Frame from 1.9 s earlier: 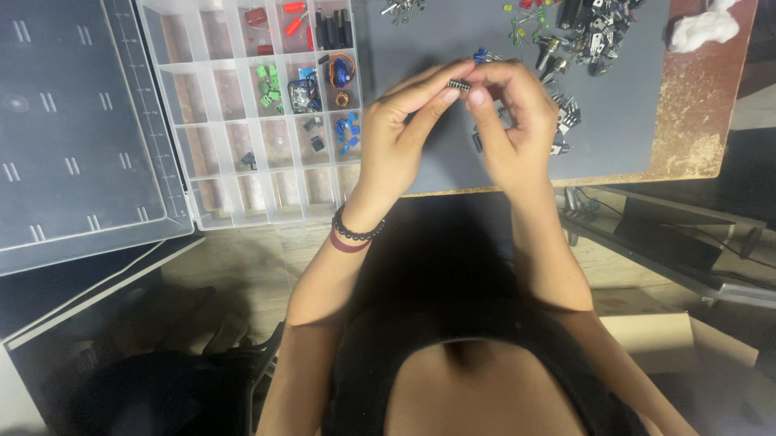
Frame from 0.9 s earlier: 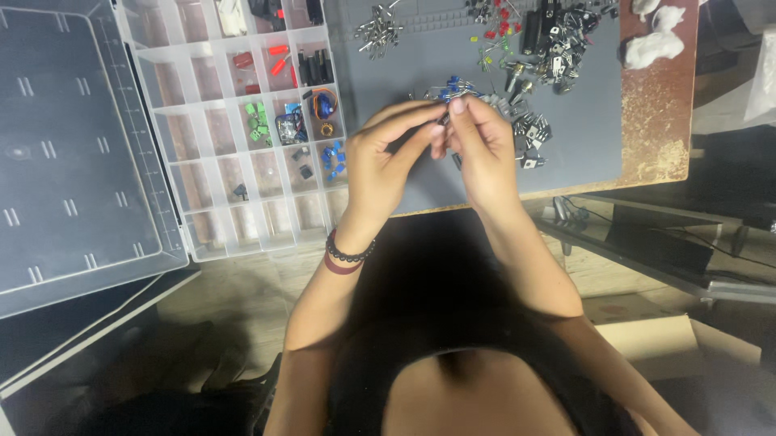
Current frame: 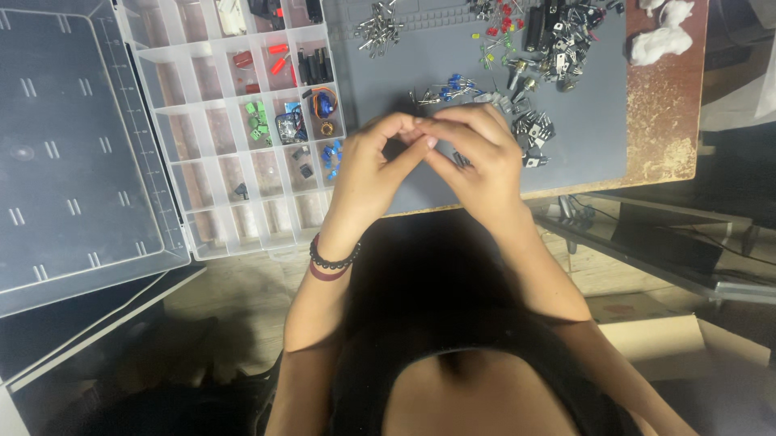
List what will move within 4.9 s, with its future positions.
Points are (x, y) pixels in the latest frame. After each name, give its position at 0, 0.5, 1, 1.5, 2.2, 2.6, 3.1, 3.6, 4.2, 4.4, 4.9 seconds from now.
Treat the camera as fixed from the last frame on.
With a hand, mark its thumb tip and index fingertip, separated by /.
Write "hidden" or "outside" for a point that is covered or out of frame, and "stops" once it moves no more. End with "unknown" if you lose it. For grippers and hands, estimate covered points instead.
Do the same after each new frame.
black IC chip with metal pins: (424, 131) (432, 138) (431, 130) (427, 137) (417, 137) (415, 135) (421, 152) (421, 147) (428, 156) (429, 158) (433, 148)
left hand: (434, 139)/(425, 137) (444, 143)/(444, 132) (438, 136)/(439, 122) (423, 137)/(431, 121) (426, 146)/(421, 123) (426, 143)/(420, 125) (441, 161)/(429, 151) (427, 156)/(421, 141) (429, 157)/(445, 149) (425, 156)/(444, 150) (434, 149)/(447, 144)
right hand: (418, 134)/(419, 123) (424, 134)/(429, 129) (422, 134)/(429, 123) (421, 139)/(427, 122) (412, 142)/(420, 129) (415, 139)/(418, 132) (423, 152)/(423, 152) (424, 150)/(425, 142) (427, 160)/(427, 148) (425, 161)/(426, 148) (435, 148)/(424, 139)

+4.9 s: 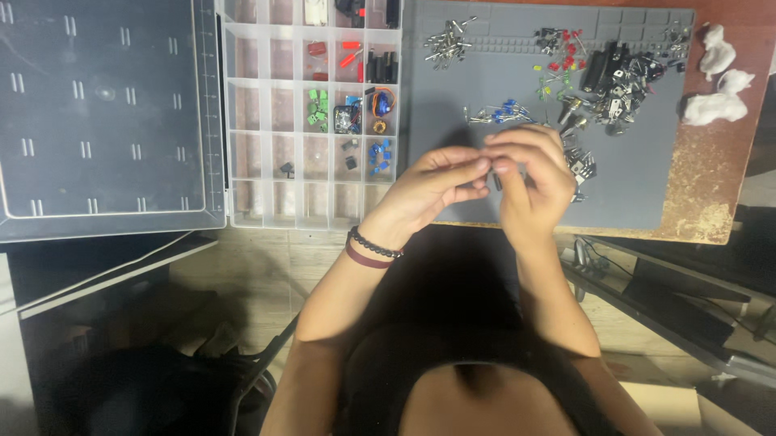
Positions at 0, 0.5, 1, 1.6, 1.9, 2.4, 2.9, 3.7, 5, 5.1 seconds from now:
black IC chip with metal pins: (490, 159) (479, 146) (481, 148) (464, 162) (403, 145) (317, 146) stops
black IC chip with metal pins: hidden hidden hidden hidden hidden hidden (500, 179) (493, 155) (485, 167) (484, 164)
left hand: (483, 163)/(494, 161) (472, 143)/(475, 149) (475, 156)/(474, 135) (462, 169)/(460, 153) (402, 152)/(399, 137) (321, 156)/(317, 139) (363, 147)/(366, 142) (492, 167)/(485, 154) (476, 170)/(484, 156) (475, 171)/(486, 154)
right hand: (493, 158)/(482, 149) (486, 144)/(483, 136) (493, 139)/(484, 153) (477, 143)/(450, 160) (467, 148)/(453, 179) (487, 180)/(494, 152) (499, 190)/(500, 165) (484, 162)/(499, 135) (471, 180)/(489, 151) (471, 176)/(485, 152)

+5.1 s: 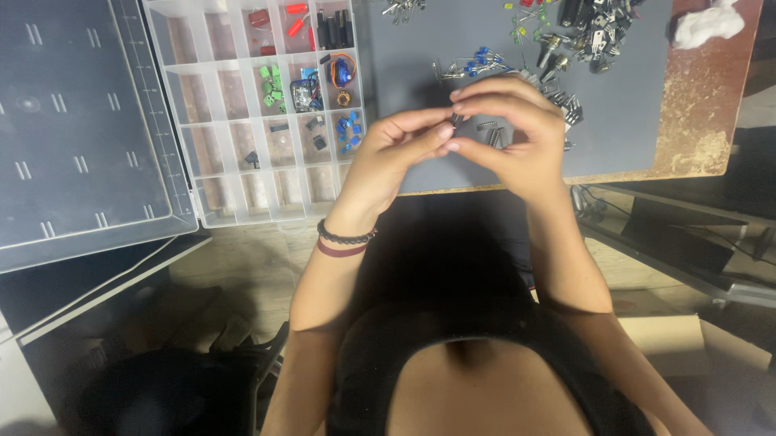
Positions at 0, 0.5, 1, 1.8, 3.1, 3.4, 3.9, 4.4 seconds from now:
black IC chip with metal pins: (456, 124) (449, 112) (447, 113) (455, 122) (453, 109) (456, 109) (455, 109) (461, 106)
left hand: (448, 133)/(459, 112) (443, 119)/(446, 104) (449, 124)/(446, 107) (453, 130)/(449, 114) (444, 109)/(452, 95) (449, 109)/(454, 97) (455, 118)/(449, 96) (449, 110)/(454, 91)
right hand: (442, 140)/(455, 110) (449, 126)/(451, 98) (440, 123)/(449, 101) (448, 127)/(453, 117) (463, 115)/(462, 106) (465, 110)/(469, 100) (459, 115)/(470, 107) (461, 111)/(464, 97)

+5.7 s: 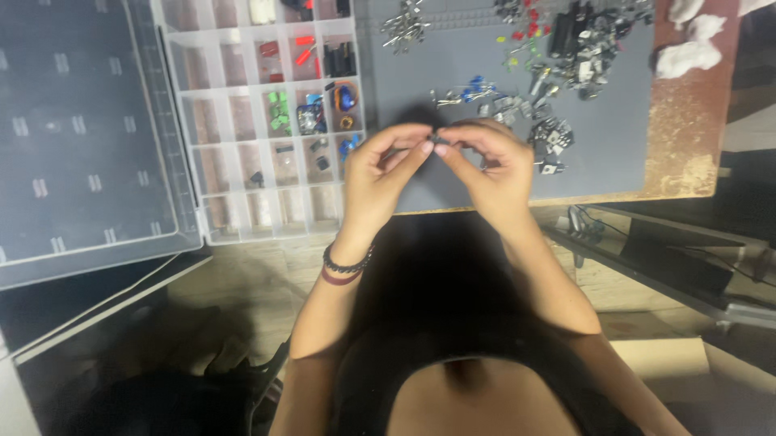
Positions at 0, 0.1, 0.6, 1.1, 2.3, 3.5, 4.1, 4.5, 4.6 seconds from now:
black IC chip with metal pins: (435, 139) (436, 141) (426, 142) (261, 167) (293, 160) stops
black IC chip with metal pins: hidden hidden hidden hidden (485, 131) (441, 117) (445, 122) stops
left hand: (433, 145)/(430, 128) (436, 149)/(432, 130) (427, 151)/(424, 133) (269, 164)/(261, 156) (436, 132)/(434, 121) (434, 124)/(436, 105) (440, 128)/(442, 114) stops
right hand: (436, 144)/(442, 130) (438, 142)/(441, 132) (431, 148)/(436, 135) (448, 144)/(452, 137) (481, 132)/(482, 125) (446, 118)/(452, 111) (453, 121)/(456, 114) stops

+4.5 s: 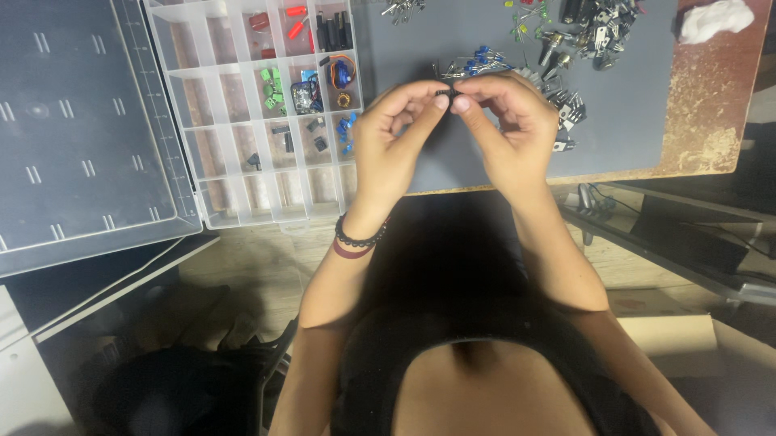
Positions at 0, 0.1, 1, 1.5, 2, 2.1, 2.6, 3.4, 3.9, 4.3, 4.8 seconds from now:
black IC chip with metal pins: (446, 93) (448, 93) (466, 98) (450, 94) (450, 107) (450, 105) (450, 114) (445, 117) (443, 116) (435, 129) (432, 135)
left hand: (442, 99)/(447, 89) (441, 99)/(448, 87) (462, 109)/(462, 80) (450, 103)/(453, 86) (455, 114)/(453, 101) (457, 115)/(452, 103) (453, 127)/(448, 111) (444, 126)/(445, 115) (443, 124)/(449, 119) (443, 139)/(438, 131) (427, 131)/(425, 114)
right hand: (457, 99)/(460, 88) (460, 98)/(462, 86) (478, 94)/(452, 114) (466, 96)/(440, 119) (460, 106)/(448, 106) (459, 108)/(447, 109) (454, 116)/(452, 112) (453, 112)/(438, 102) (454, 112)/(438, 103) (434, 138)/(436, 121) (430, 132)/(428, 126)

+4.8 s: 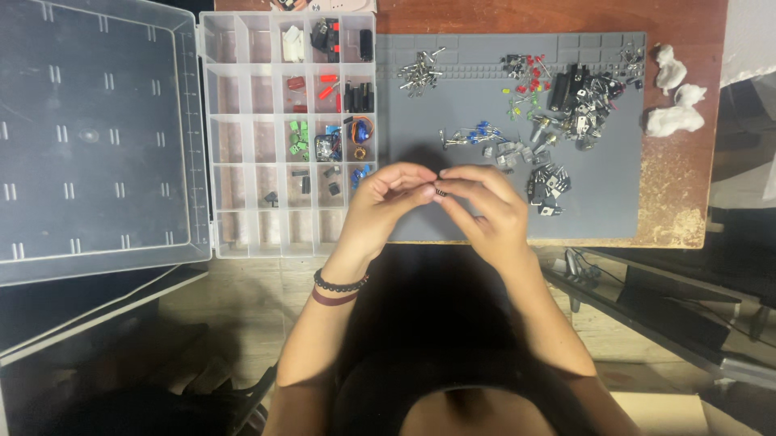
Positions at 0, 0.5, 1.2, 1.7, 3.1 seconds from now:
black IC chip with metal pins: (440, 191) (449, 175) (454, 174) (444, 178) (396, 218)
left hand: (435, 188)/(434, 173) (443, 172)/(444, 170) (450, 177)/(455, 162) (450, 186)/(441, 170) (402, 223)/(399, 203)
right hand: (439, 189)/(438, 183) (451, 175)/(450, 177) (472, 169)/(454, 185) (444, 186)/(447, 170) (438, 193)/(438, 173)

